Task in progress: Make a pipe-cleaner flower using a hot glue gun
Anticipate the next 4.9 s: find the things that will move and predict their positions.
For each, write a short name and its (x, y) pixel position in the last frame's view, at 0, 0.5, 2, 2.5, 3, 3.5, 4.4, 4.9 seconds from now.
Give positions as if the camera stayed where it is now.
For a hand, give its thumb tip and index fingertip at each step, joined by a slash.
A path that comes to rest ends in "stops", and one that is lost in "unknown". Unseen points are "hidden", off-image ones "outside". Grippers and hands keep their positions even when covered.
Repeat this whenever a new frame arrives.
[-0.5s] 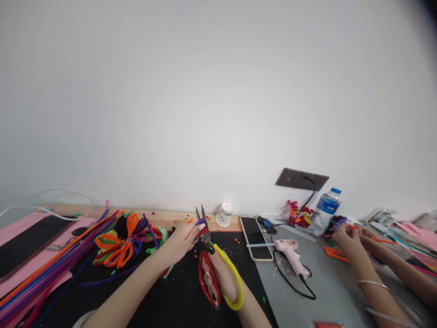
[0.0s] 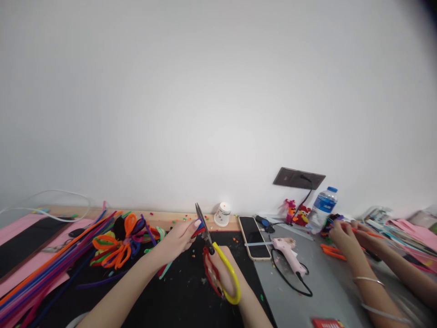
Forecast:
scissors with red and yellow handles: hidden (232, 242) (222, 245) stops
bundle of short multicolored pipe cleaners: (182, 246) (166, 246) (156, 273) (159, 270) (160, 271) (162, 270) (142, 277) (134, 274)
left hand: (200, 220)/(194, 236) (185, 253)/(177, 251) (164, 268)/(169, 271) (163, 267)/(171, 266) (162, 275)/(174, 263) (154, 278)/(170, 269) (166, 252)/(162, 264) (186, 258)/(186, 274)

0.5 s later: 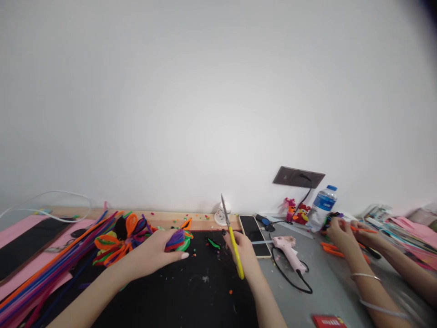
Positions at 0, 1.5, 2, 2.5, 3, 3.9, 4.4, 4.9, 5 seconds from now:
scissors with red and yellow handles: (233, 241) (223, 243) stops
bundle of short multicolored pipe cleaners: (167, 245) (158, 271) (160, 268) (161, 269) (163, 268) (143, 276) (137, 272) stops
left hand: (187, 252)/(178, 250) (166, 267)/(171, 270) (165, 265)/(173, 264) (164, 273)/(176, 262) (156, 276)/(172, 268) (168, 250)/(164, 263) (188, 256)/(188, 272) stops
right hand: (227, 235)/(227, 248) (188, 270)/(181, 264) unknown

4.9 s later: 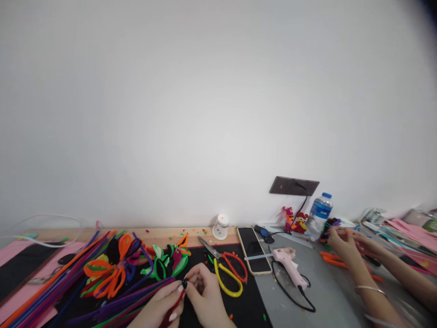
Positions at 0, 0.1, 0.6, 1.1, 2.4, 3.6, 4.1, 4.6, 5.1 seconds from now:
magenta pipe cleaner: hidden hidden hidden hidden hidden (170, 315) (173, 320) (178, 318) (178, 316)
blue pipe cleaner: hidden hidden hidden hidden (186, 304) hidden hidden (175, 326) (174, 325)
red pipe cleaner: (172, 310) (174, 309) (179, 311) (177, 313) (162, 293) stops
left hand: (186, 280)/(185, 295) (186, 281)/(185, 296) (189, 285)/(185, 304) (187, 284)/(186, 298) (195, 299)/(188, 324) (182, 286)/(172, 318) (180, 275)/(173, 326) (190, 291)/(190, 311) (190, 289)/(191, 307)
right hand: (185, 282)/(188, 282) (186, 282)/(189, 284) (185, 285)/(192, 275) (187, 289)/(189, 290) (192, 279)/(192, 280) (189, 288)/(191, 298) (186, 296)/(189, 308) (190, 280)/(193, 296) (192, 283)/(193, 294)

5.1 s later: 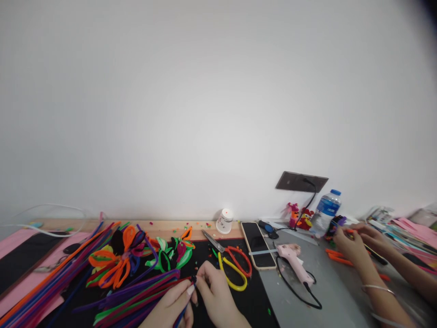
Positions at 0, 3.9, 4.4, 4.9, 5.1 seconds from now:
magenta pipe cleaner: (184, 309) hidden (169, 270) (163, 268) (172, 272)
blue pipe cleaner: (180, 317) (205, 302) (198, 278) (190, 262) (190, 262)
right hand: (197, 277)/(198, 288) (209, 257)/(210, 273) (213, 262)/(213, 261) (201, 282)/(194, 264) (193, 297)/(186, 278)

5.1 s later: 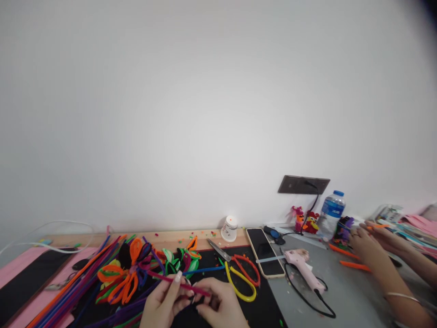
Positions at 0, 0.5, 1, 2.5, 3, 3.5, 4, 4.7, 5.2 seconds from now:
magenta pipe cleaner: (179, 284) (190, 293) (193, 319) (197, 304) (196, 296) (191, 291) (187, 298) (175, 280) (163, 272)
blue pipe cleaner: (203, 271) (203, 271) (203, 271) (203, 271) (203, 271) (203, 271) (203, 271) (196, 280) (186, 269)
left hand: (183, 277)/(185, 281) (189, 282)/(194, 291) (199, 292)/(196, 316) (202, 309)/(204, 304) (191, 298)/(196, 297) (194, 293)/(199, 292) (190, 284)/(190, 306) (182, 278)/(184, 299) (173, 270)/(175, 272)
right hand: (202, 309)/(194, 290) (207, 284)/(209, 288) (201, 290)/(202, 296) (208, 279)/(213, 285) (208, 282)/(213, 286) (207, 280)/(208, 292) (206, 281)/(205, 294) (223, 285)/(213, 282) (215, 279)/(206, 277)

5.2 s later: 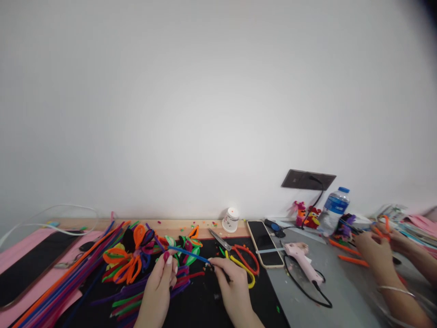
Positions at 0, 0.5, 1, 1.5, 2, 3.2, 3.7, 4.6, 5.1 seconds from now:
blue pipe cleaner: (191, 255) (187, 261) (188, 260) (188, 259) (185, 262) (203, 306) (202, 302) (203, 276) (200, 278)
left hand: (176, 255)/(178, 258) (170, 256)/(170, 243) (169, 254)/(167, 242) (169, 255)/(167, 243) (177, 259)/(178, 245) unknown
right hand: (216, 266)/(207, 264) (214, 268)/(204, 268) (214, 267)/(205, 266) (214, 267)/(206, 266) (212, 272)/(202, 272) (205, 278)/(206, 280) (198, 296)/(199, 290) (217, 260)/(219, 268) (218, 259)/(219, 267)

